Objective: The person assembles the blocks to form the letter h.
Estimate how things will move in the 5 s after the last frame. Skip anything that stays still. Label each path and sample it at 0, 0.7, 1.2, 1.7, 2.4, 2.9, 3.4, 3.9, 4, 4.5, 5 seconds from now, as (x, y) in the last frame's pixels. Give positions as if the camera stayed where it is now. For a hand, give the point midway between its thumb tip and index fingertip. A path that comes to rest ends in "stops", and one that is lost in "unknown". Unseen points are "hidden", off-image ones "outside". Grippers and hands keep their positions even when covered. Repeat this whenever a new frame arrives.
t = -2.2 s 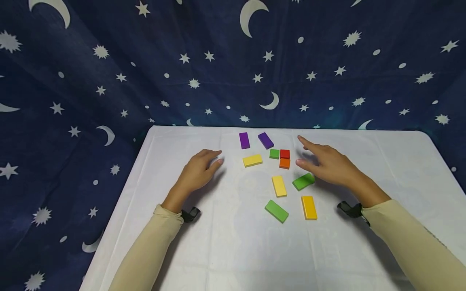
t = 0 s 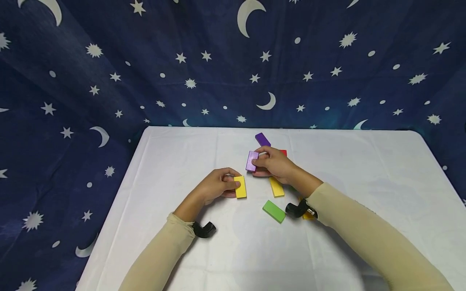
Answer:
purple rectangular block: (252, 161) (246, 172) (247, 172) (244, 173) stops
left hand: (242, 182) (237, 188) (237, 189) (240, 190) (239, 192) (240, 190) (240, 191) (240, 190) (240, 187) (237, 178) (241, 183)
right hand: (254, 158) (247, 169) (251, 170) (249, 172) (245, 175) (246, 177) (247, 177) (248, 174) (250, 171) (283, 169) (284, 181)

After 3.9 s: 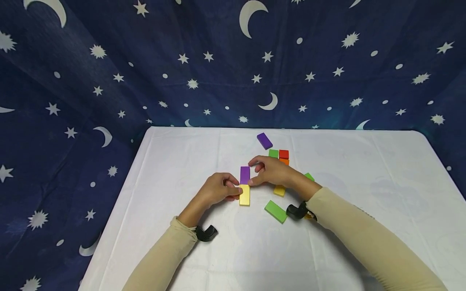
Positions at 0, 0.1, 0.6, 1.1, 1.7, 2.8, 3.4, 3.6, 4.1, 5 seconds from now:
light yellow rectangular block: (280, 190) (280, 190) (280, 190) (280, 185) (280, 185) (280, 186) (281, 183) (280, 182) (278, 181) (262, 158)
left hand: (242, 190) (241, 187) (239, 178) (243, 183) (244, 184) (244, 185) (244, 185) (244, 185) (246, 182) (246, 180)
right hand: (249, 174) (252, 171) (285, 169) (286, 181) (285, 184) (284, 185) (284, 182) (284, 181) (282, 178) (265, 153)

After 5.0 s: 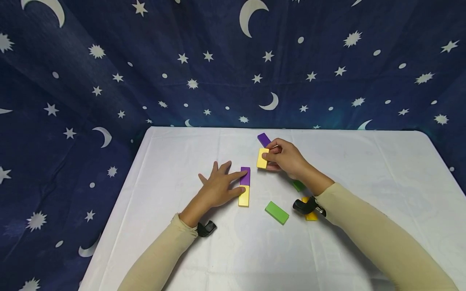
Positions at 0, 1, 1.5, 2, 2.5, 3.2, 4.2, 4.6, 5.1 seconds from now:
light yellow rectangular block: (263, 158) (248, 152) (249, 157) stops
right hand: (266, 153) (251, 148) (252, 153) (251, 154) (250, 155) (251, 157) (251, 158) (251, 158) (251, 152)

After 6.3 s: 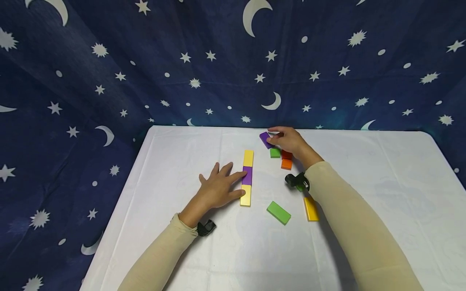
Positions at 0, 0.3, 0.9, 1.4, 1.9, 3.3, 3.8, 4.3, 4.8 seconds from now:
purple rectangular block: (267, 140) (266, 140) (267, 141) (271, 141) (268, 137) (255, 141) (254, 143) (252, 143) (250, 143)
right hand: (270, 133) (270, 135) (270, 139) (273, 137) (272, 131) (259, 136) (258, 138) stops

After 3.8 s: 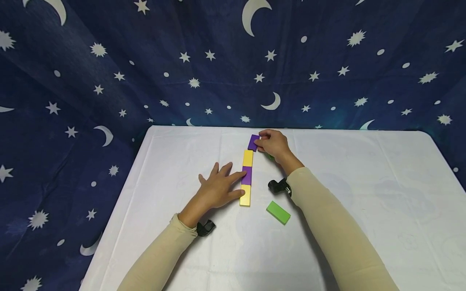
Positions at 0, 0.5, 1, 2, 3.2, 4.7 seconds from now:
right hand: (258, 138) (256, 140) (255, 140) (254, 140) (254, 140) (269, 132)

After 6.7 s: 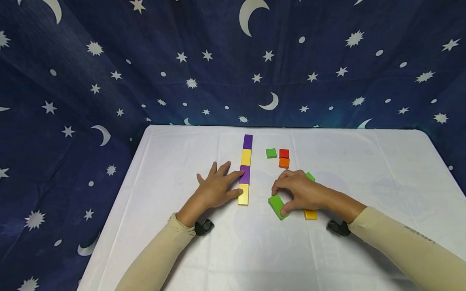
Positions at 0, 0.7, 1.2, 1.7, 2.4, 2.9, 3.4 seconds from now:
green rectangular block: (278, 207) (282, 196) stops
right hand: (278, 208) (283, 193) (284, 201) (284, 198) (287, 197) unknown

